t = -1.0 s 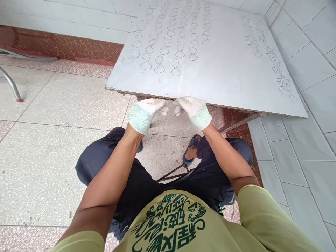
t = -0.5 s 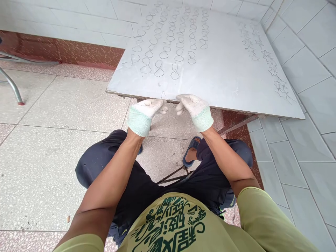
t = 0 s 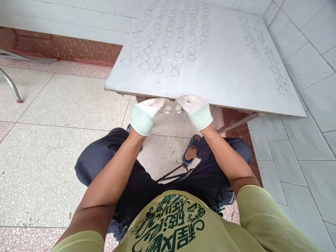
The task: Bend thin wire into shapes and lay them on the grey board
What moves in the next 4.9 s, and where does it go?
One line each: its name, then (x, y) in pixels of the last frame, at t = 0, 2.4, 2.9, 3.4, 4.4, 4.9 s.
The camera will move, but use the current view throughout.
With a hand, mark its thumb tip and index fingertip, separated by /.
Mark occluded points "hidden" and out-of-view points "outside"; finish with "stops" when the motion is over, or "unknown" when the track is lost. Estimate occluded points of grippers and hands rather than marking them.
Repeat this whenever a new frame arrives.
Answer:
thin wire star: (170, 99) hidden hidden (257, 63) stops
thin looped wire: (205, 39) (205, 39) (205, 39) (203, 46) (204, 89) (179, 93)

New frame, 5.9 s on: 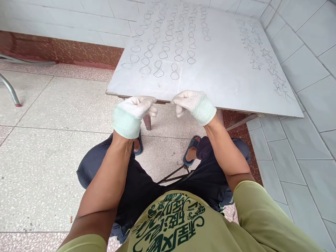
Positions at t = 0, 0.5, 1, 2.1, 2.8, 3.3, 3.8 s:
thin looped wire: (164, 102) (160, 105) (145, 110) (147, 97) (155, 82) (156, 83) (165, 75)
left hand: (154, 97)/(154, 102) (137, 86)/(147, 95) (172, 120)/(175, 101) (163, 103)/(164, 104) (163, 99)/(161, 107) (163, 104)/(161, 110) (168, 117)/(165, 117)
right hand: (168, 97)/(173, 104) (167, 104)/(172, 111) (165, 106)/(177, 119) (162, 115)/(165, 122) (163, 112)/(163, 110) (162, 111)/(167, 116) (161, 106)/(171, 112)

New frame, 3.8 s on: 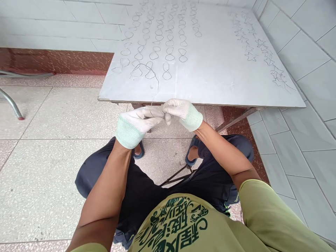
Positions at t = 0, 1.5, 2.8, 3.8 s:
thin looped wire: (153, 76) (131, 100) (138, 86) (159, 105)
left hand: (162, 118)/(159, 119) (158, 107)/(157, 117) (162, 116)/(159, 116) (156, 108)/(155, 107)
right hand: (154, 108)/(164, 114) (169, 109)/(167, 107) (165, 108)/(173, 114) (168, 110)/(167, 110)

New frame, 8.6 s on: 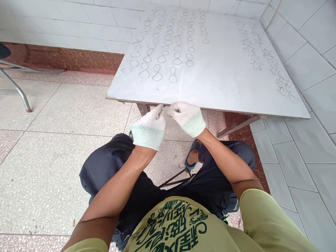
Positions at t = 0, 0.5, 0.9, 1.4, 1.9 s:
left hand: (170, 111)/(175, 118) (165, 112)/(168, 118) (161, 114)/(166, 114) (158, 115)/(163, 109) (161, 112)/(168, 110)
right hand: (165, 111)/(169, 118) (168, 111)/(173, 118) (168, 111)/(169, 115) (171, 102)/(172, 106) (166, 103)/(171, 113)

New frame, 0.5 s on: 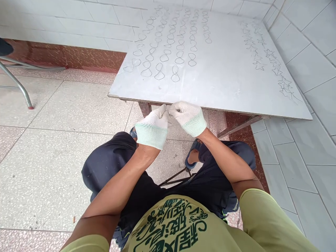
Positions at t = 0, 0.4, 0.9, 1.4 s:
left hand: (166, 111)/(170, 117) (163, 113)/(167, 113) (160, 113)/(164, 108) (163, 111)/(169, 109)
right hand: (169, 110)/(174, 117) (170, 110)/(170, 114) (173, 102)/(173, 105) (167, 102)/(173, 112)

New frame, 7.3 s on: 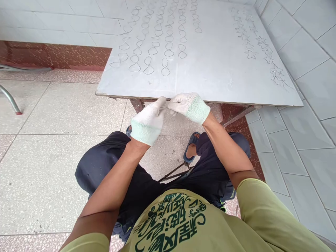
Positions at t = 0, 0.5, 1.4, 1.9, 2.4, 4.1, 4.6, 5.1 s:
thin looped wire: (166, 104) (156, 109) (157, 118) (157, 117) (156, 116) (164, 124) (166, 123) (163, 115)
right hand: (166, 105)/(170, 113) (162, 113)/(167, 121) (161, 115)/(163, 119) (157, 115)/(159, 124) (156, 117)/(154, 127) (161, 123)/(168, 127) (161, 124)/(170, 125) (164, 112)/(170, 118)

